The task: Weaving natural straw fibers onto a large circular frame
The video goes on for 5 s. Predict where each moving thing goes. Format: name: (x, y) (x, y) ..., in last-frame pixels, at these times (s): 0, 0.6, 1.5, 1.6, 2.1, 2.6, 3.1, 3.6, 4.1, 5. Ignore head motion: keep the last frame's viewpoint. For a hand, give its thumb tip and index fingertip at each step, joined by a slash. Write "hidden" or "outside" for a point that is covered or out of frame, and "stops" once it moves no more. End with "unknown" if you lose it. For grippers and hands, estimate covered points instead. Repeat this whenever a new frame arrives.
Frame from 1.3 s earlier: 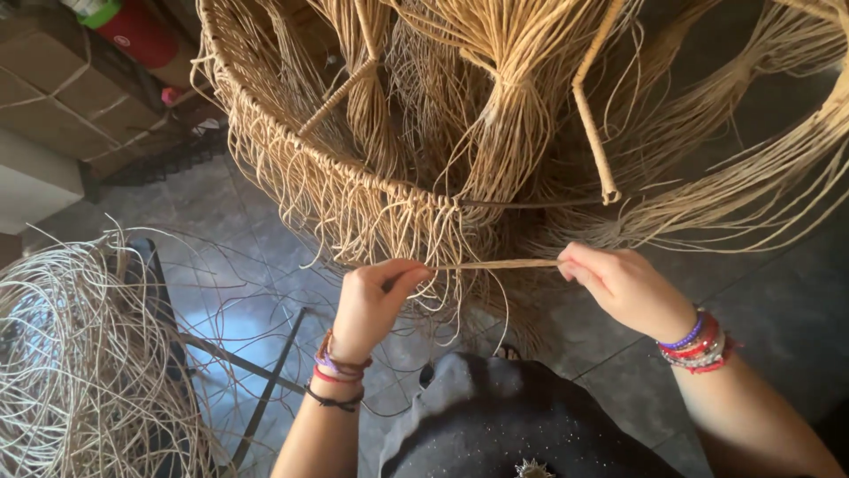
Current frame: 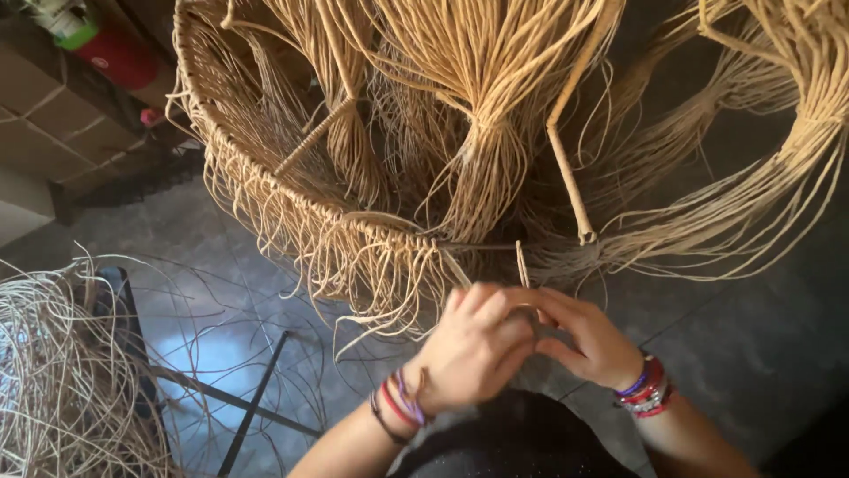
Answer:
single tan straw strand: (523, 272) (525, 284) (510, 297) (513, 300) (511, 298) (506, 300) (505, 295) (501, 296) (493, 290) (469, 283)
left hand: (532, 342)/(525, 334) (515, 286)/(515, 280) (508, 333)/(505, 326) (507, 328)/(503, 324) (515, 341)/(515, 353) (522, 338)/(522, 350) (508, 367)/(498, 382) (504, 348)/(505, 356) (496, 365)/(484, 373) (463, 322)/(462, 274)
right hand: (529, 333)/(516, 295) (534, 290)/(532, 283) (522, 303)/(514, 293) (526, 300)/(518, 289) (525, 298)/(513, 287) (515, 291)/(503, 282) (515, 292)/(502, 282) (508, 294)/(498, 285) (503, 293)/(493, 284) (483, 298)/(470, 289)

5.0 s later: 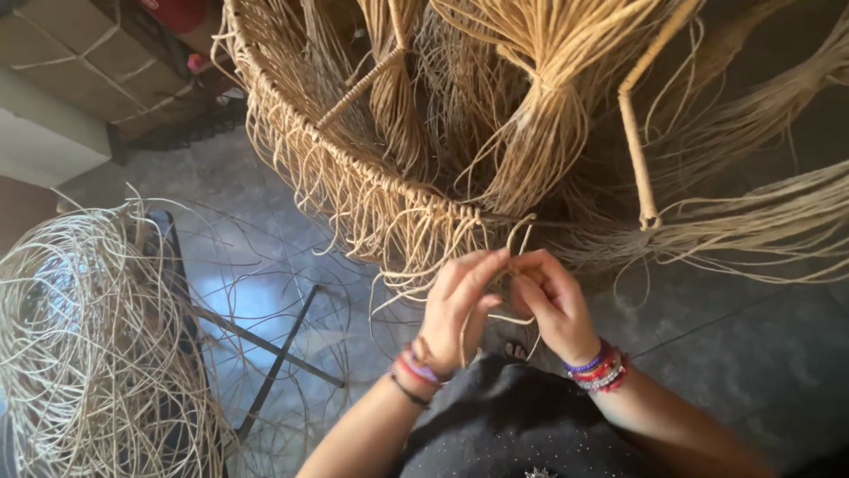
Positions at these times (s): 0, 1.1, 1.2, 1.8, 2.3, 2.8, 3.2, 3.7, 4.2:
single tan straw strand: (511, 263) (511, 237) (512, 239) (502, 248) (500, 249) (487, 265) (475, 237) hidden hidden
left hand: (502, 305)/(505, 252) (431, 176)/(472, 209) (439, 176)/(475, 216) (409, 132)/(444, 181) (448, 271)/(473, 318) (448, 276)/(461, 322) (473, 277)/(483, 291) (358, 344)/(385, 315) (137, 459)/(149, 448)
right hand: (523, 279)/(509, 268) (522, 266)/(501, 285) (516, 262)/(505, 293) (514, 265)/(518, 306) (505, 302)/(487, 286) (525, 241)/(538, 234) (520, 228)/(534, 222) (440, 305)/(415, 288) (195, 467)/(148, 457)

